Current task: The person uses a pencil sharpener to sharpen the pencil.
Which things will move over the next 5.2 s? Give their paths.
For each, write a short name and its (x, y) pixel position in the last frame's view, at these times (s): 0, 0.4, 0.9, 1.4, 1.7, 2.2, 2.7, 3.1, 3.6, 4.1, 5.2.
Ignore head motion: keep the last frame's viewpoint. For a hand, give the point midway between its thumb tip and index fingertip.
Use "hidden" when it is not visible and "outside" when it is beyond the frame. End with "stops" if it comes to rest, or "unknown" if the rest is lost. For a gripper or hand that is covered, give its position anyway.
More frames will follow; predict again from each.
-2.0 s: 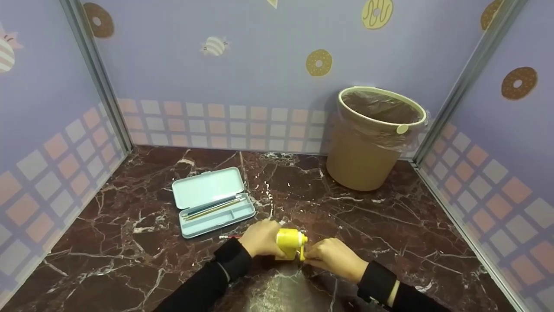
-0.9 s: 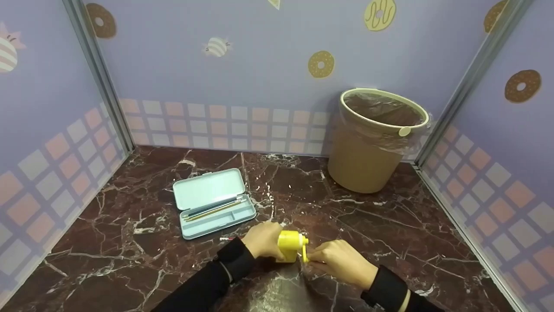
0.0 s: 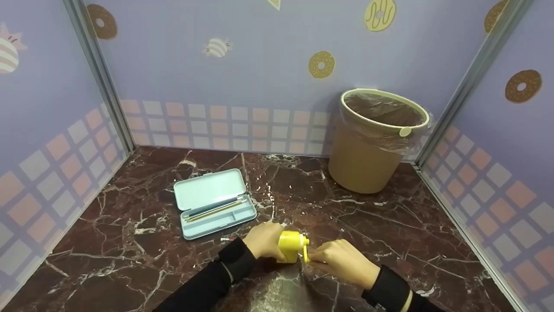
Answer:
right hand: (308, 262) (310, 261) (310, 259) (308, 254) (310, 247) (311, 237) (310, 230) (311, 227) (310, 226) (307, 229) (311, 247)

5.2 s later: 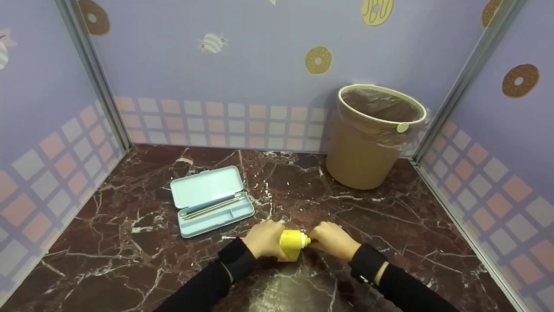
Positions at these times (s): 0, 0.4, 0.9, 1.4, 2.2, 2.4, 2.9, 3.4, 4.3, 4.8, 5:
right hand: (309, 243) (304, 249) (303, 251) (302, 253) (307, 262) (308, 259) (308, 251) (309, 245) (308, 224) (305, 223) (304, 228)

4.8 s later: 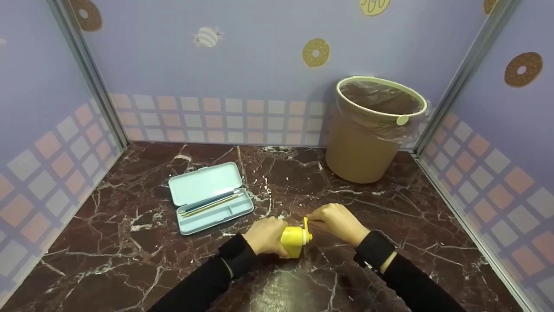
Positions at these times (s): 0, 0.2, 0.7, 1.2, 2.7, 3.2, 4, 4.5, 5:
right hand: (304, 219) (303, 223) (308, 238) (306, 248) (308, 222) (303, 223) (306, 245) (305, 253) (308, 258)

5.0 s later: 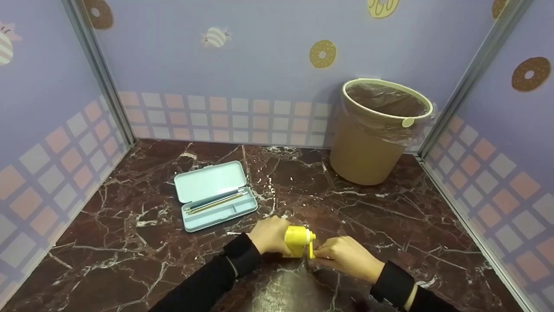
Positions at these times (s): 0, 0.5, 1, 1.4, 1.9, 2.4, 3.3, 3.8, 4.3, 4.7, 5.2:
right hand: (311, 257) (315, 236) (313, 221) (311, 217) (308, 221) (313, 239) (310, 255) (313, 250) (314, 232) (312, 220) (309, 220)

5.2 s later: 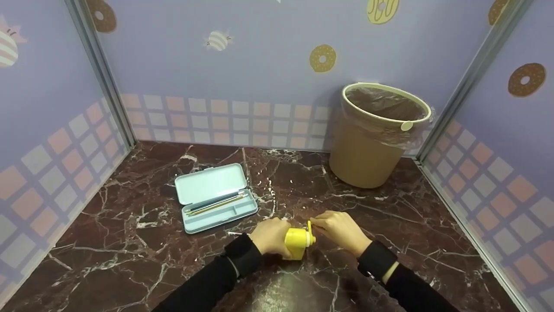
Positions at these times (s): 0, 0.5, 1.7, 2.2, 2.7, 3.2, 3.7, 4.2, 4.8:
right hand: (309, 223) (310, 239) (312, 255) (314, 240) (311, 221) (306, 226) (310, 240) (309, 252) (310, 259)

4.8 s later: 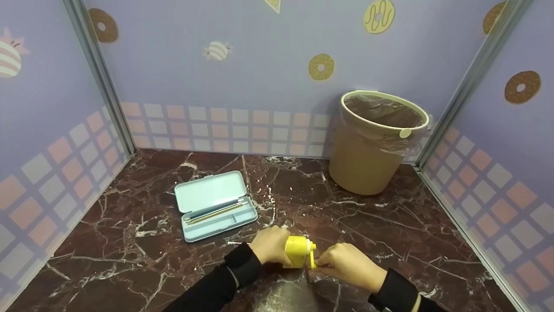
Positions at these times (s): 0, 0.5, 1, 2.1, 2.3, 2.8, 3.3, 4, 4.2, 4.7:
dark red pencil: (245, 244) (244, 243) (245, 243) (245, 243) (245, 244) (245, 244) (244, 243) (244, 244) (244, 244) (263, 245)
left hand: (284, 253) (284, 253) (284, 252) (285, 252) (285, 252) (284, 252) (284, 252) (287, 254) (289, 249) (269, 239)
right hand: (311, 268) (313, 244) (309, 228) (311, 256) (308, 257) (307, 254) (294, 245) stops

